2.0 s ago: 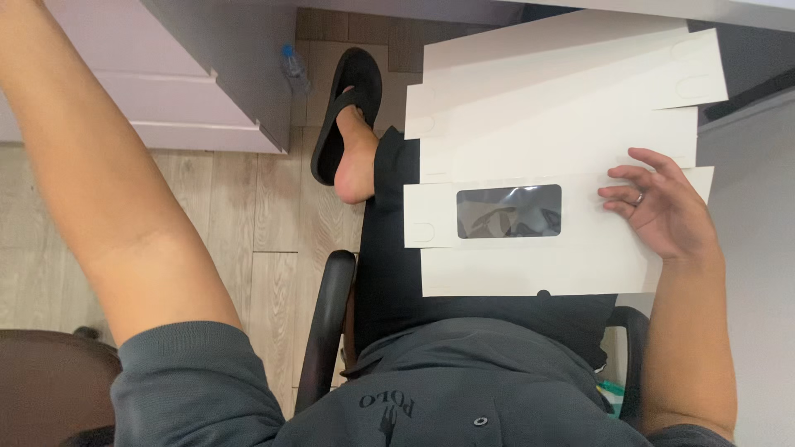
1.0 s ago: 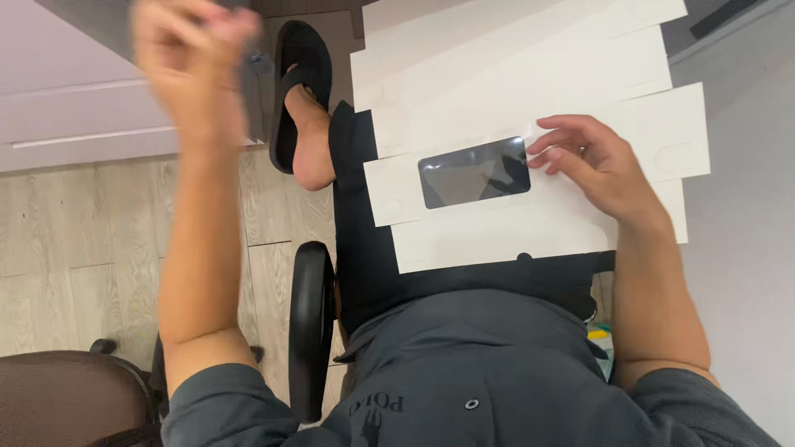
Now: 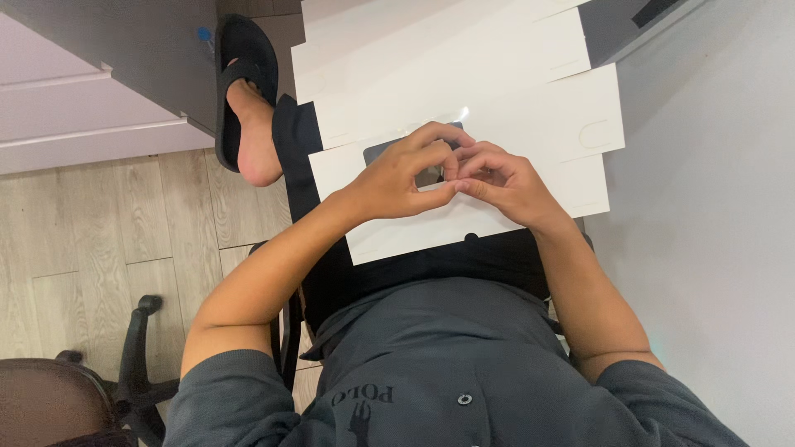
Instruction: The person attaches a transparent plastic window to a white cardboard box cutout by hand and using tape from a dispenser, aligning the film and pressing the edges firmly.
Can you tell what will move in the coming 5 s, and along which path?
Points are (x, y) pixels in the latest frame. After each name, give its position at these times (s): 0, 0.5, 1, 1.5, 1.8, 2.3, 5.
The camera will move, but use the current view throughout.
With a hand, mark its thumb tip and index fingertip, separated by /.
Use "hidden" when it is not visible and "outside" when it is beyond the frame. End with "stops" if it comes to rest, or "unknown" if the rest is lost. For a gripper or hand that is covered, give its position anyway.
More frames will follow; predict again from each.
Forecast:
strip of clear tape: (455, 181) (442, 177) (440, 169) (477, 159) (477, 145) (469, 144) (462, 138)
left hand: (459, 187)/(448, 179) (430, 177)/(421, 174) (412, 174)/(415, 164) (468, 146)/(459, 145) (466, 115)/(467, 123) (462, 124)/(465, 105) (455, 121)/(444, 109)
right hand: (456, 184)/(454, 179) (451, 187)/(448, 182) (448, 176)/(445, 171) (481, 170)/(482, 165) (483, 155)/(489, 158) (475, 158)/(485, 149) (471, 155)/(490, 156)

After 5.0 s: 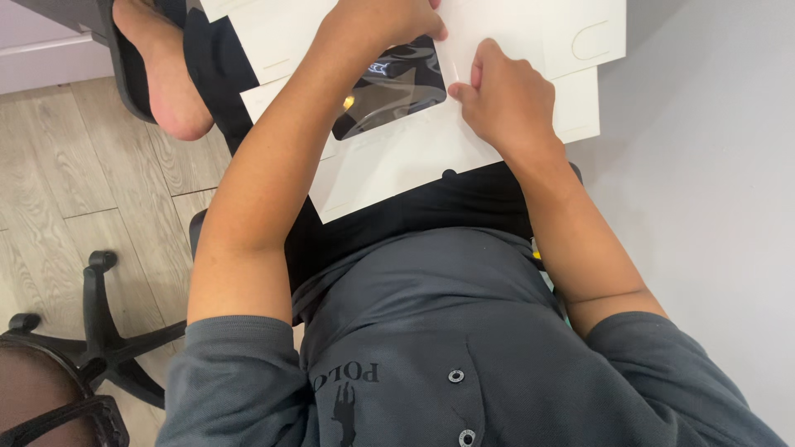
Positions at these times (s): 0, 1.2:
left hand: (440, 38)/(427, 21) (435, 22)/(423, 6)
right hand: (460, 85)/(483, 86) (443, 129)/(449, 80)

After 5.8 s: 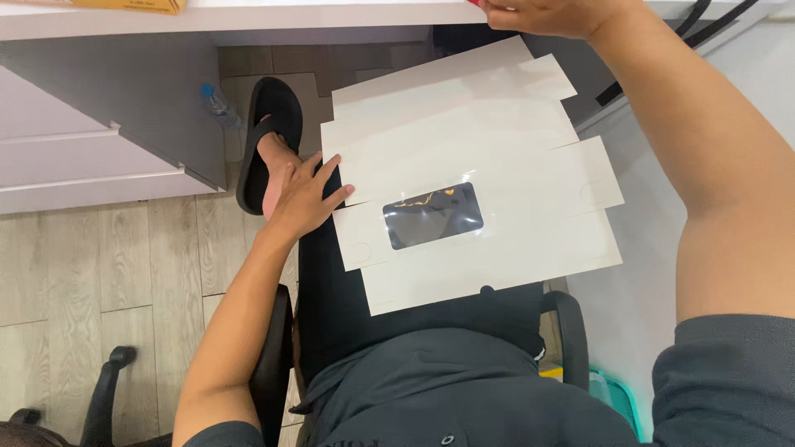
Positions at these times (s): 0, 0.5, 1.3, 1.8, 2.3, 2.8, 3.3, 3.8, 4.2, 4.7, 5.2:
white cardboard box cutout with clear window: (466, 176) (460, 180) (464, 172) (463, 177) (460, 174) (457, 178) (393, 187) stops
strip of clear tape: hidden hidden outside outside outside outside (417, 143) (394, 202) (394, 239) (386, 231) (389, 225)
left hand: (348, 186)/(337, 156) (346, 188)/(332, 160) (339, 176)/(330, 149) (334, 178)/(325, 152) (335, 178)/(326, 153) (335, 176)/(324, 148) (370, 177)/(380, 154) (393, 208)/(391, 205) (380, 239)/(374, 238) (368, 231)/(371, 230) (366, 221)/(374, 212)

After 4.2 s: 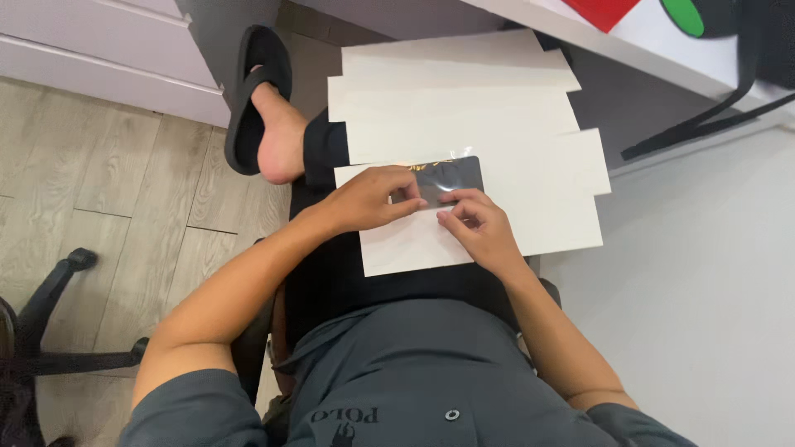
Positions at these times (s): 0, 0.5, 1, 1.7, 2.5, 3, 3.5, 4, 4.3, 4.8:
white cardboard box cutout with clear window: (466, 151) (466, 151) (466, 151) (465, 125) (464, 115) (462, 111) (449, 134) (437, 147) stops
strip of clear tape: (484, 175) (484, 175) (484, 175) (487, 140) (508, 127) (510, 125) (489, 134) (468, 134) stops
strip of clear tape: (432, 210) (424, 202) (426, 198) (478, 166) (527, 128) (524, 129) (508, 119) (450, 180) (455, 219) (445, 220)
left hand: (421, 204)/(414, 203) (412, 194)/(413, 195) (408, 187)/(418, 182) (378, 190)/(373, 142) (375, 174)/(372, 147) (322, 129)/(338, 115) (338, 226)/(355, 216) (428, 196)/(433, 176) (443, 211)/(452, 214) (424, 213)/(431, 190)
right hand: (440, 213)/(446, 224) (437, 211)/(434, 211) (438, 210)/(432, 213) (489, 169)/(485, 173) (537, 140)/(529, 146) (534, 140)/(527, 146) (521, 129)/(514, 136) (477, 170)/(469, 177) (460, 214)/(451, 221) (465, 220)/(457, 229)

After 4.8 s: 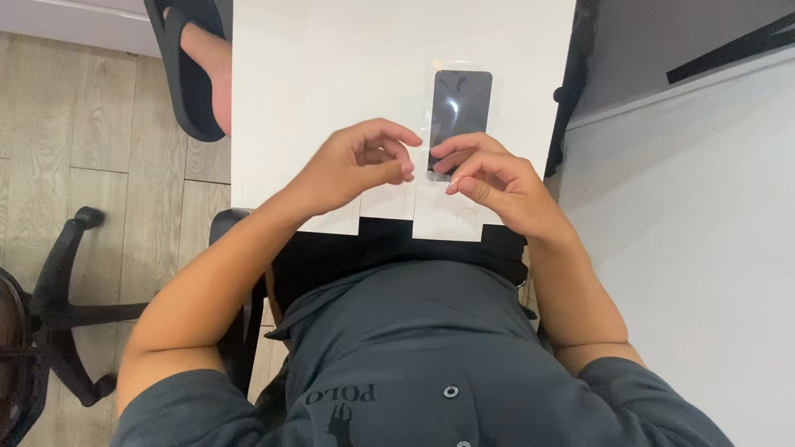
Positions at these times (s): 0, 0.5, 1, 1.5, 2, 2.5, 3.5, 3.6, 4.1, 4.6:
strip of clear tape: (435, 183) (433, 191) (439, 217) (446, 205) (449, 191) stops
left hand: (410, 174)/(419, 145) (399, 188)/(414, 171) (415, 219)/(420, 216) (423, 204)/(424, 200) (422, 189)/(426, 179) (421, 189)/(419, 185) (423, 187)/(421, 183) (422, 186)/(420, 183) (421, 185)/(423, 172) (423, 184)/(421, 180)
right hand: (458, 183)/(449, 192) (454, 199)/(444, 197) (463, 218)/(458, 212) (467, 206)/(466, 200) (471, 193)/(484, 181) stops

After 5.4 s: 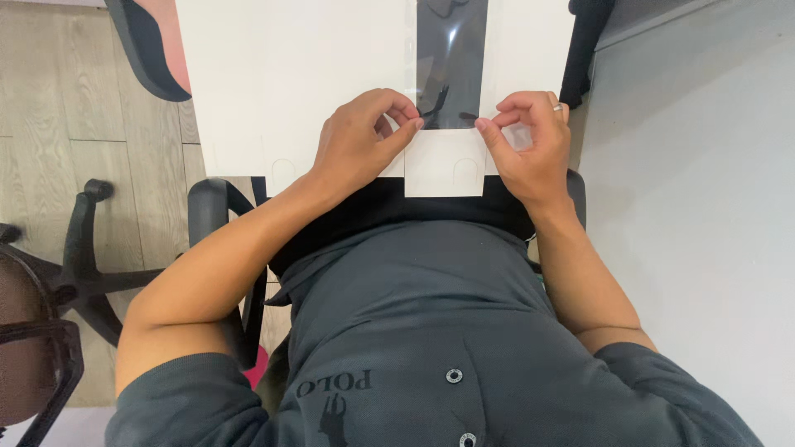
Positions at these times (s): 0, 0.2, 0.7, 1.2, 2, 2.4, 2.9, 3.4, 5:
left hand: (416, 125)/(413, 120) (415, 130)/(413, 126) (410, 138)/(408, 143) (412, 136)/(407, 141) (411, 133)/(407, 138) (416, 132)/(410, 132) (409, 128)/(398, 132) (407, 130)/(394, 142) (406, 126)/(392, 139)
right hand: (477, 116)/(500, 114) (475, 124)/(493, 117) (474, 134)/(485, 122) (472, 132)/(481, 120) (472, 130)/(478, 118) (470, 127)/(477, 107) (477, 128)/(485, 100) (482, 127)/(493, 84) (460, 128)/(484, 63)

